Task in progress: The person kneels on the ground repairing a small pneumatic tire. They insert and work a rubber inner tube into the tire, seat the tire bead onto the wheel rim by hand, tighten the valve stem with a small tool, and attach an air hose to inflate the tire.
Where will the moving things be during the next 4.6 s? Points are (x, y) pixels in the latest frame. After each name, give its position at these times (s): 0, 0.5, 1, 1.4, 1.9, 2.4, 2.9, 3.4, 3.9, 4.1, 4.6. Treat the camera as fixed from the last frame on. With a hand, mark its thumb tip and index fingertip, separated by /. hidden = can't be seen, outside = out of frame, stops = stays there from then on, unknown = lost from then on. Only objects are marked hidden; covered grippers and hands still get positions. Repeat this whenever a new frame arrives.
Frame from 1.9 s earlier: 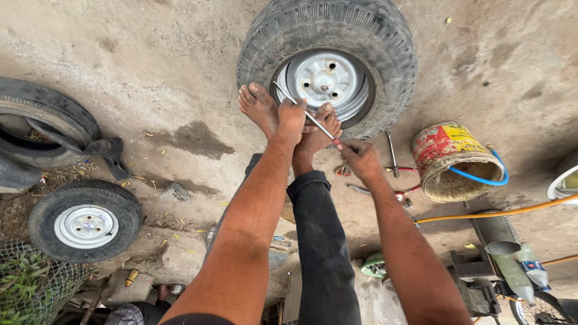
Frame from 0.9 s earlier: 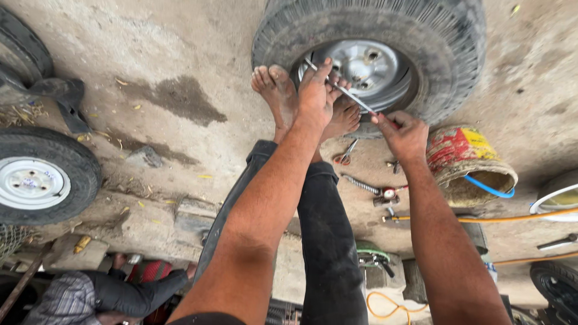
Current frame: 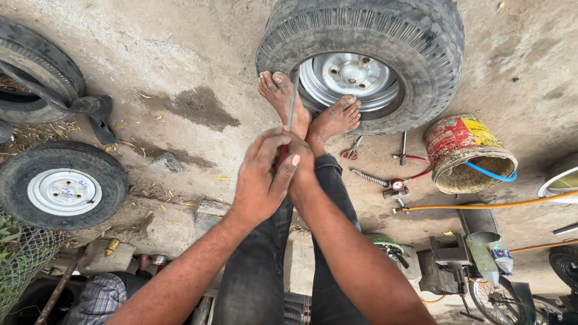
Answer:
metal tire lever with red handle: (291, 119) (249, 43) (298, 80) (328, 104) (334, 74) (340, 120) (398, 138) (459, 110) (353, 103) (345, 91) (354, 84)
left hand: (293, 158)/(285, 137) (225, 3)/(208, 3) (308, 50)/(297, 28) (303, 118)/(293, 112) (319, 68)/(304, 45) (335, 145)/(331, 145) (434, 178)/(417, 172) (358, 149)/(352, 147) (351, 75)/(350, 86) (337, 48)/(338, 65) (341, 51)/(340, 55)
right hand: (287, 131)/(278, 135) (240, 46)/(230, 64) (363, 89)/(334, 88) (348, 93)/(338, 93) (358, 82)/(347, 78) (345, 99)/(347, 110) (386, 152)/(390, 150) (448, 101)/(446, 100) (358, 122)/(360, 127) (357, 118)/(359, 117) (368, 108)/(372, 107)

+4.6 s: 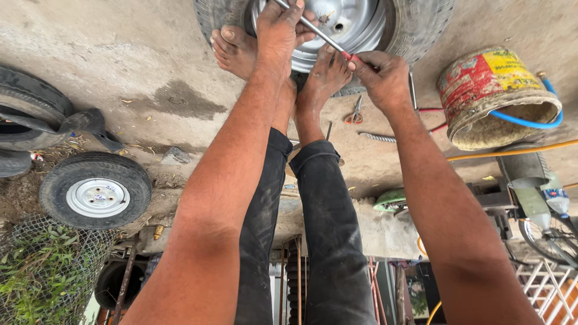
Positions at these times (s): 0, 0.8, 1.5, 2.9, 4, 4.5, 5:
metal tire lever with red handle: (327, 40) (292, 81) (183, 14) hidden (277, 55) (276, 53) (296, 69)
left hand: (300, 1)/(303, 5) (278, 22)/(283, 32) (152, 1)/outside unknown
right hand: (349, 67)/(355, 63) (299, 93)/(290, 101) (146, 4)/(127, 14) (287, 89)/(277, 103) (280, 82)/(340, 77) (281, 83)/(304, 81) (309, 101)/(294, 109)

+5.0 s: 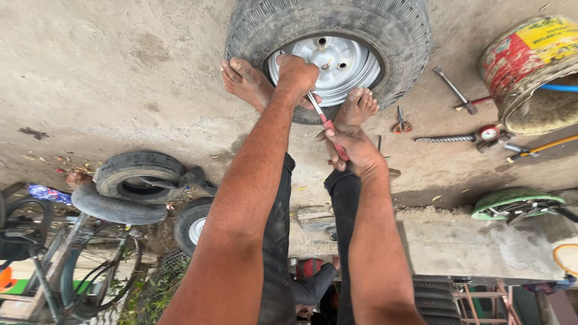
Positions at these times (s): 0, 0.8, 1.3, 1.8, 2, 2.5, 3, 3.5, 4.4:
metal tire lever with red handle: (317, 107) (275, 107) (225, 67) (262, 25) (302, 60) (297, 90) (295, 89) (303, 103) (296, 90)
left hand: (312, 70)/(293, 67) (282, 98)/(277, 109) (219, 61)/(202, 51) unknown
right hand: (329, 130)/(321, 139) (282, 127)/(272, 128) (187, 60)/(174, 66) (253, 22)/(227, 24) (266, 71)/(264, 66) (301, 122)/(299, 134) (299, 112)/(296, 119) (316, 129)/(309, 142) (286, 110)/(281, 114)

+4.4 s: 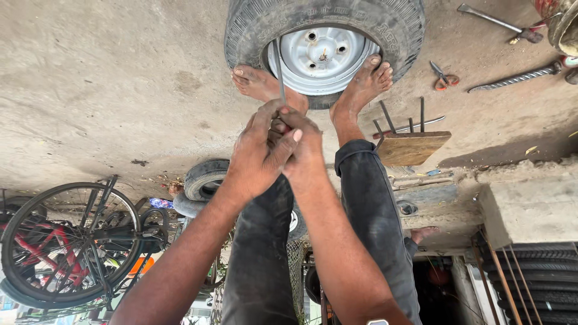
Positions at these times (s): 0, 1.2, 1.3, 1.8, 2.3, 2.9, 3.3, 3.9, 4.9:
metal tire lever with red handle: (282, 90) outside (275, 23) (295, 91) (303, 74) (303, 73) (324, 77) (296, 96) (260, 39)
left hand: (296, 134)/(280, 103) outside outside (300, 59)/(299, 62) (296, 37)/(301, 43) (299, 45)/(291, 33) (319, 51)/(302, 46) (296, 70)/(278, 57) (266, 60)/(250, 13)
right hand: (284, 109)/(279, 114) outside (249, 7)/(234, 14) (290, 121)/(300, 123) (306, 94)/(308, 111) (308, 91)/(306, 105) (328, 97)/(339, 108) (316, 118)/(297, 113) (256, 40)/(240, 32)

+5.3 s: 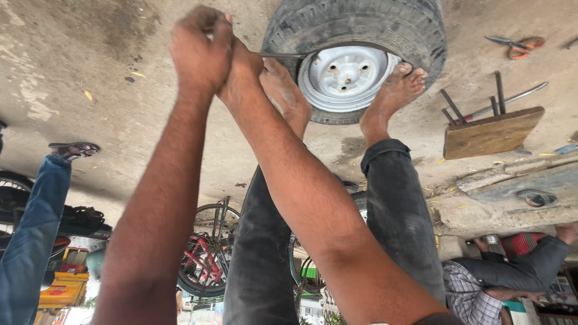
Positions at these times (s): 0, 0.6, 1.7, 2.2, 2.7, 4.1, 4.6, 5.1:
metal tire lever with red handle: (253, 55) hidden (342, 92) (341, 89) (340, 96) (296, 67) (294, 18) (354, 108)
right hand: (237, 25)/(211, 30) (362, 78)/(322, 101) (351, 105)/(346, 118) (348, 103)/(346, 115) (346, 110)/(342, 124) (290, 53)/(275, 40) outside (383, 124)/(365, 131)

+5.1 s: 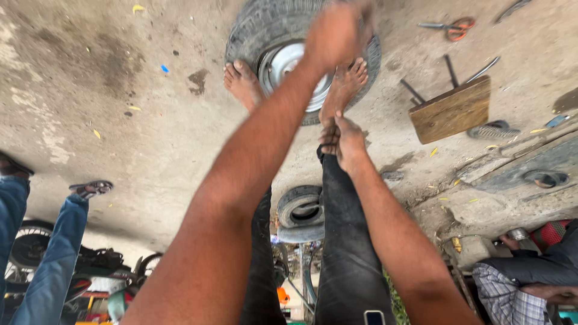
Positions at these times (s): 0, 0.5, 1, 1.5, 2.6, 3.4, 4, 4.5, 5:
metal tire lever with red handle: (297, 97) (357, 158) (434, 237) (502, 226) (544, 256) (501, 209) (525, 257) (479, 219) (503, 229)
right hand: (339, 113)/(326, 122) (343, 179)/(344, 180) (402, 244)/(409, 254) (469, 267)/(473, 266) (507, 290)/(509, 291) (468, 256)/(470, 257) (498, 278)/(495, 274) (462, 250)/(464, 249) (485, 261)/(491, 259)

